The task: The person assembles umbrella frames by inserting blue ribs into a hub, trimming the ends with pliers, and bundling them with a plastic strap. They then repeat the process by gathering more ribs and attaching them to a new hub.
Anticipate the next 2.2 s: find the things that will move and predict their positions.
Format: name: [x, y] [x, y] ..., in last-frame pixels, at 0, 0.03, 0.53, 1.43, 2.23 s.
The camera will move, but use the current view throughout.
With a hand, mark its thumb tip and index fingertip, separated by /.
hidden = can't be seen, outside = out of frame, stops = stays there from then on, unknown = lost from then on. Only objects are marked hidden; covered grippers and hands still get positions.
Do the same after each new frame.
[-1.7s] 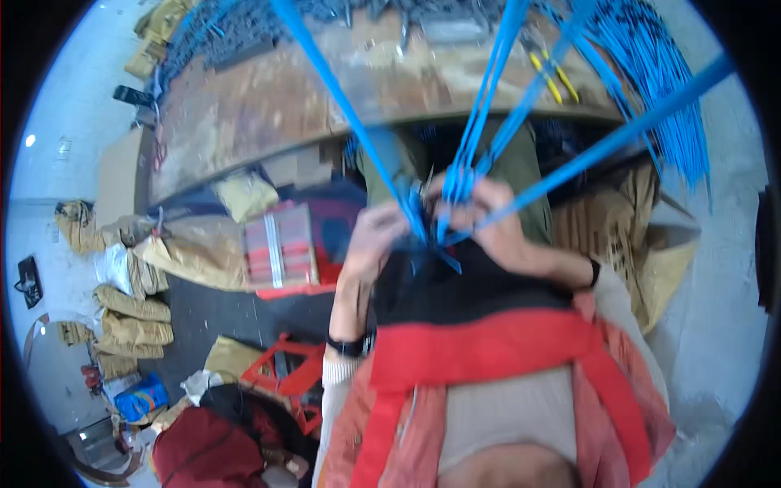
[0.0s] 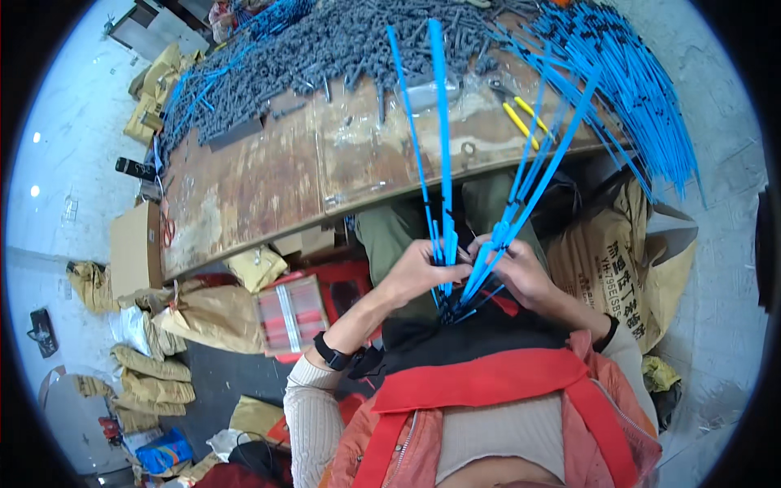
blue-ribbed umbrella frame: [470, 242] [468, 237] [387, 229] [473, 252] [472, 277]
small gray plastic hub: hidden hidden hidden [458, 244] [474, 273]
left hand: [467, 268]/[467, 264] [470, 267]/[470, 263] [390, 258]/[394, 254] [462, 285]/[460, 271] [472, 297]/[469, 277]
right hand: [484, 257]/[472, 249] [486, 255]/[474, 246] [390, 103]/[390, 104] [459, 233]/[457, 237] [474, 262]/[471, 262]

